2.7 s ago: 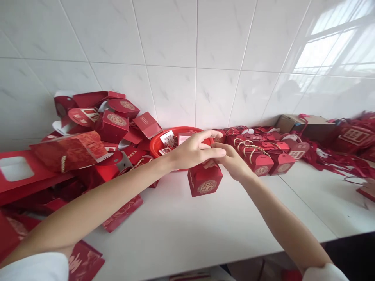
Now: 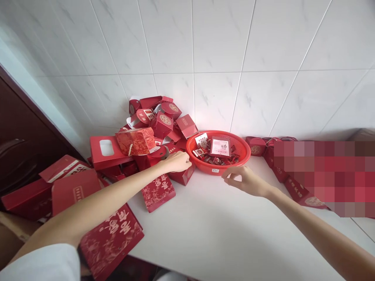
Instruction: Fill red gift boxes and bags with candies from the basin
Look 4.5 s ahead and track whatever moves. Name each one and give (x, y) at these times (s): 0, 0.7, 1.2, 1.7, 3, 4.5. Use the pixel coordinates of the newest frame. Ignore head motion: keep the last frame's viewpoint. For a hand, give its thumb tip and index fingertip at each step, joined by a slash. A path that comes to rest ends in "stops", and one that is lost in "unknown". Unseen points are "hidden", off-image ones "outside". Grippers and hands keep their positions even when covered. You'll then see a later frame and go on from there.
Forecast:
red gift box with rope handles: (182, 172) (218, 209) (220, 192) (218, 195) (219, 189) (219, 189)
left hand: (188, 163)/(184, 169) (216, 197)/(213, 203) (216, 181)/(218, 181) (218, 198)/(221, 181) (212, 154)/(209, 157) (231, 164)/(234, 159)
right hand: (222, 179)/(224, 182) (227, 176)/(231, 188) (234, 177)/(235, 186) (223, 195)/(218, 187) (237, 139)/(235, 142) (233, 139)/(235, 136)

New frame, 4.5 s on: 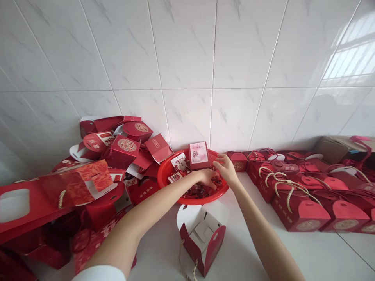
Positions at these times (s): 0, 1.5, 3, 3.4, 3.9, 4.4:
left hand: (214, 191)/(217, 183) (212, 175)/(213, 178) (213, 189)/(212, 190) (207, 198)/(205, 189) (208, 185)/(212, 186) (209, 174)/(210, 180)

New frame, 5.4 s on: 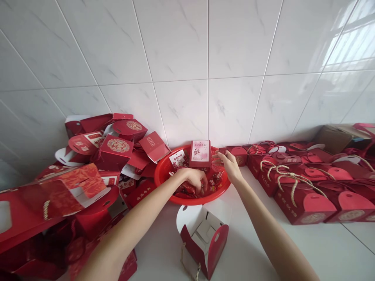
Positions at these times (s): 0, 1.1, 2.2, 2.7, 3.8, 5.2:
handful of wrapped candies: (216, 158) (213, 163) (209, 165) (209, 165) (206, 166) (210, 163)
left hand: (197, 194)/(205, 196) (202, 170)/(204, 165) (198, 179)/(203, 177) (198, 199)/(206, 197) (200, 170)/(203, 161) (180, 183)/(182, 181)
right hand: (216, 151)/(217, 154) (213, 155)/(209, 156) (209, 162)/(207, 161) (209, 162)/(208, 161) (206, 159)/(207, 159) (205, 161)/(206, 161)

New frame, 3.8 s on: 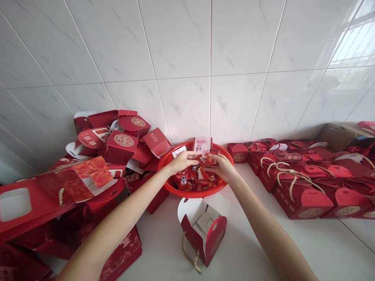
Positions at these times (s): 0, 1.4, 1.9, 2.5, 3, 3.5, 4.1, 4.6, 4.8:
red gift box with rope handles: (203, 230) (203, 230) (203, 230) (203, 230) (205, 238) (205, 238) (205, 238) (205, 248) (203, 254)
handful of wrapped candies: (207, 162) (211, 159) (205, 157) (220, 158) (205, 204) (204, 234) stops
left hand: (201, 165)/(204, 156) (182, 177)/(184, 175) (198, 154)/(195, 149) (199, 197)/(194, 198) (184, 258)/(189, 213) (184, 258)/(193, 213) (183, 261)/(191, 218) outside/(191, 241) outside/(198, 232)
right hand: (207, 154)/(208, 154) (206, 156)/(207, 156) (205, 155)/(208, 155) (207, 171)/(205, 170) (201, 221)/(205, 227) (192, 215)/(202, 214) (203, 216)/(201, 210) (224, 248)/(212, 205) outside/(210, 239)

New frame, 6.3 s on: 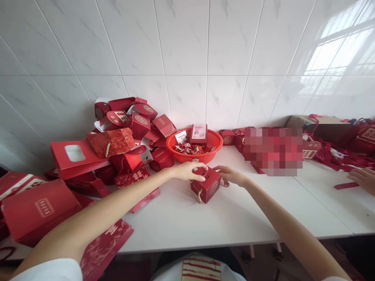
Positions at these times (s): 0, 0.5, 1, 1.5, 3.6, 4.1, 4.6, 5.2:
red gift box with rope handles: (206, 184) (203, 182) (205, 179) (216, 172) (306, 161) stops
red floral gift bag with lettering: (104, 246) (104, 246) (104, 246) (104, 246) (104, 246) (77, 234) (146, 230) (197, 173)
left hand: (205, 180)/(208, 173) (201, 172)/(198, 154) (192, 154)/(194, 145) (235, 141)/(234, 138) (97, 241)/(124, 213) (119, 261)/(138, 216) (145, 191)/(168, 182) (202, 152)/(201, 151)
right hand: (213, 175)/(211, 173) (218, 184)/(222, 184) (223, 153)/(225, 157) (211, 152)/(213, 152) (273, 126)/(272, 126) (205, 180)/(201, 181) (193, 202)/(185, 184) (203, 172)/(206, 165)

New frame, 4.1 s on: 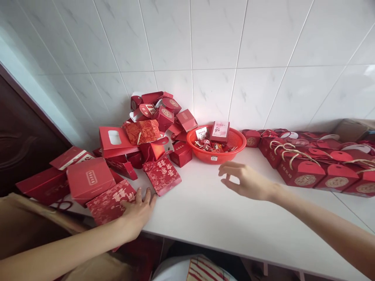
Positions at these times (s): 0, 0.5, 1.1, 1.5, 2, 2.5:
red floral gift bag with lettering: (111, 203) (164, 215) (216, 170) (214, 171) stops
left hand: (139, 235)/(157, 200) (166, 179)/(187, 174) (224, 150)/(223, 149) (222, 154)/(222, 155) (216, 152)/(215, 151) unknown
right hand: (224, 179)/(220, 179) (210, 200)/(203, 179) (223, 170)/(226, 163) (226, 167)/(224, 160) (227, 129)/(229, 132) (223, 138)/(222, 140)

